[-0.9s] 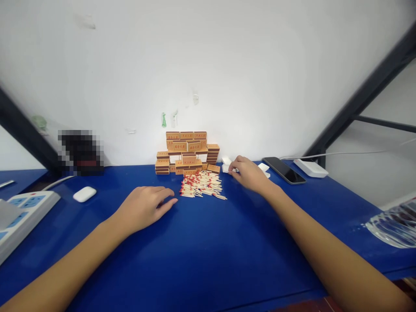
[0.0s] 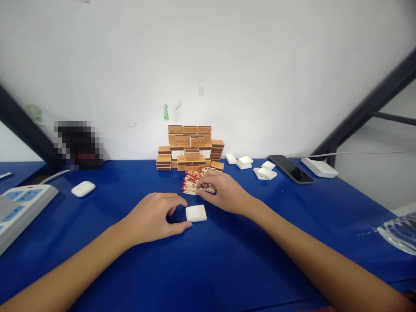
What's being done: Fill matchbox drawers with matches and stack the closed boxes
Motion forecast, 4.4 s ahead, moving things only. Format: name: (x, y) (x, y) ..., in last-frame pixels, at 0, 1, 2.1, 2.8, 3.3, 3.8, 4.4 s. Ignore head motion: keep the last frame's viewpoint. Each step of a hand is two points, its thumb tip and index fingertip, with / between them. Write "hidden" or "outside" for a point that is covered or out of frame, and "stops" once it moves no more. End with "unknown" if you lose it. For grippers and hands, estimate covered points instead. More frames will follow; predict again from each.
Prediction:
bunch of red-tipped matches: hidden (210, 193) (200, 208) (195, 215) stops
right hand: (199, 190)/(198, 191) (210, 198)/(215, 198) (199, 213)/(198, 211) (206, 207)/(205, 209) (205, 208)/(206, 211) (206, 219)/(203, 222) (201, 213)/(200, 216)

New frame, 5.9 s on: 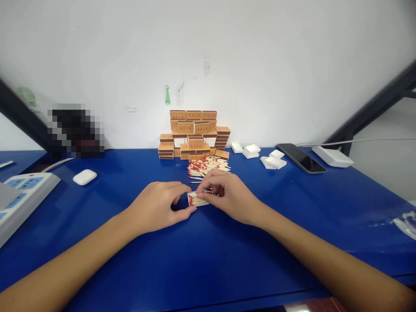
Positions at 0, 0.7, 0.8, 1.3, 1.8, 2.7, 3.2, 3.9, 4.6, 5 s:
white matchbox drawer: (198, 198) (194, 196) (195, 196) (192, 193) (188, 187) (190, 191) (190, 189) (188, 188) stops
bunch of red-tipped matches: (198, 201) (194, 198) (195, 198) (192, 194) (188, 188) (190, 194) (190, 192) (188, 191) stops
left hand: (193, 206)/(191, 198) (189, 204)/(188, 194) (188, 203)/(188, 193) (185, 200)/(185, 190) (183, 195)/(181, 185) (185, 199)/(184, 189) (184, 196)/(183, 187) (183, 195)/(183, 186) (183, 194)/(181, 184) (182, 193)/(181, 183)
right hand: (199, 195)/(197, 199) (221, 194)/(213, 196) (220, 193)/(217, 196) (217, 195)/(219, 196) (219, 193)/(220, 194) (234, 193)/(237, 196) (222, 197)/(225, 198) (230, 191)/(231, 195) (227, 191)/(231, 195) (223, 191)/(226, 195)

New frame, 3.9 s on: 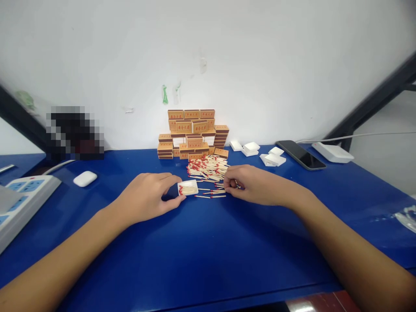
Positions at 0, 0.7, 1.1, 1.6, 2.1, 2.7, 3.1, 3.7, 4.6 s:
white matchbox drawer: (188, 187) (186, 185) (187, 184) (187, 185) (189, 187) (191, 190) (191, 191) (195, 196) (201, 209)
bunch of red-tipped matches: (188, 190) (186, 188) (187, 187) (187, 187) (189, 190) (191, 193) (191, 193) (195, 198) hidden
small bunch of red-tipped matches: (218, 193) (218, 193) (218, 193) (213, 195) (215, 195) (216, 197) (217, 199) (214, 197) (204, 211)
left hand: (183, 194)/(182, 185) (182, 193)/(180, 183) (182, 192)/(180, 183) (182, 192)/(181, 183) (183, 194)/(182, 185) (186, 197)/(184, 188) (185, 198)/(184, 187) (189, 203)/(188, 194) (196, 217)/(193, 207)
right hand: (230, 189)/(230, 193) (227, 190)/(230, 193) (222, 189)/(225, 193) (219, 196)/(222, 196) (219, 196)/(226, 197) (219, 199)/(227, 199) (223, 200)/(229, 203) (221, 200)/(224, 203) (207, 211)/(209, 212)

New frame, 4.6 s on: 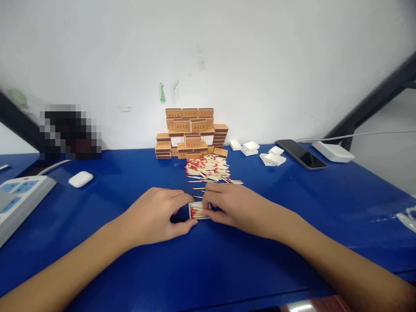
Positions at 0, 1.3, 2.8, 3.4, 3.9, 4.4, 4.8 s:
left hand: (193, 219)/(191, 208) (188, 221)/(184, 215) (187, 219)/(184, 211) stops
right hand: (204, 212)/(207, 213) (213, 193)/(213, 197) (200, 185)/(200, 188) (200, 184)/(201, 189) (208, 181)/(210, 185) (207, 183)/(208, 189) (203, 182)/(204, 187)

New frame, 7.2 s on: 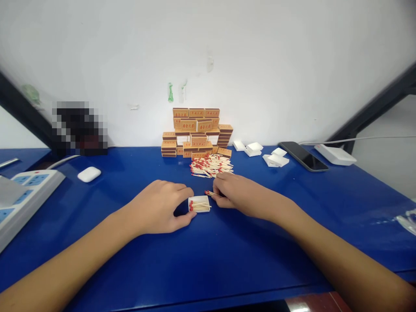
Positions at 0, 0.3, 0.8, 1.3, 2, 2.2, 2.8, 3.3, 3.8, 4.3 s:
small bunch of red-tipped matches: (211, 193) (210, 191) (202, 207) (202, 204) hidden hidden hidden hidden hidden hidden
left hand: (194, 210)/(191, 202) (194, 211)/(192, 202) (197, 213)/(188, 210) (196, 212)/(189, 206) (194, 209)/(194, 199) (194, 207)/(194, 198) (194, 207)/(194, 198) (195, 205)/(194, 198) (198, 206)/(201, 187) (201, 210)/(196, 203)
right hand: (211, 197)/(220, 200) (212, 196)/(220, 198) (205, 209)/(211, 208) (208, 201)/(208, 204) (217, 201)/(217, 205) (216, 198)/(217, 202) (212, 199)/(215, 203) (210, 198)/(209, 200) (208, 209)/(208, 201) (207, 200)/(211, 202)

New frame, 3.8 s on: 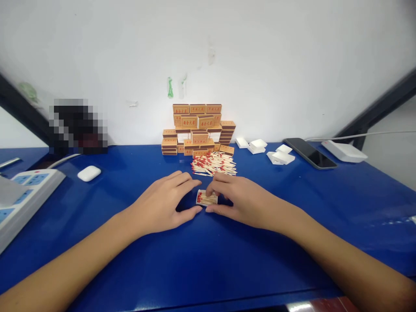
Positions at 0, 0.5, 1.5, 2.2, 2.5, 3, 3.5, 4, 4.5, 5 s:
small bunch of red-tipped matches: hidden hidden (229, 185) (225, 188) (227, 187) (224, 189) (207, 204) (208, 203) hidden hidden
left hand: (199, 206)/(202, 186) (202, 211)/(197, 203) (198, 207)/(196, 198) (197, 206)/(196, 198) (197, 206)/(196, 197) (197, 207)/(197, 197) (201, 211)/(200, 202) (200, 210)/(199, 200) (199, 210)/(198, 200) (202, 212)/(198, 204)
right hand: (210, 210)/(210, 201) (209, 199)/(212, 202) (237, 182)/(238, 181) (225, 187)/(234, 191) (230, 185)/(239, 189) (229, 187)/(237, 192) (214, 202)/(219, 206) (222, 204)/(226, 203) (223, 200)/(225, 207) (210, 202)/(213, 205)

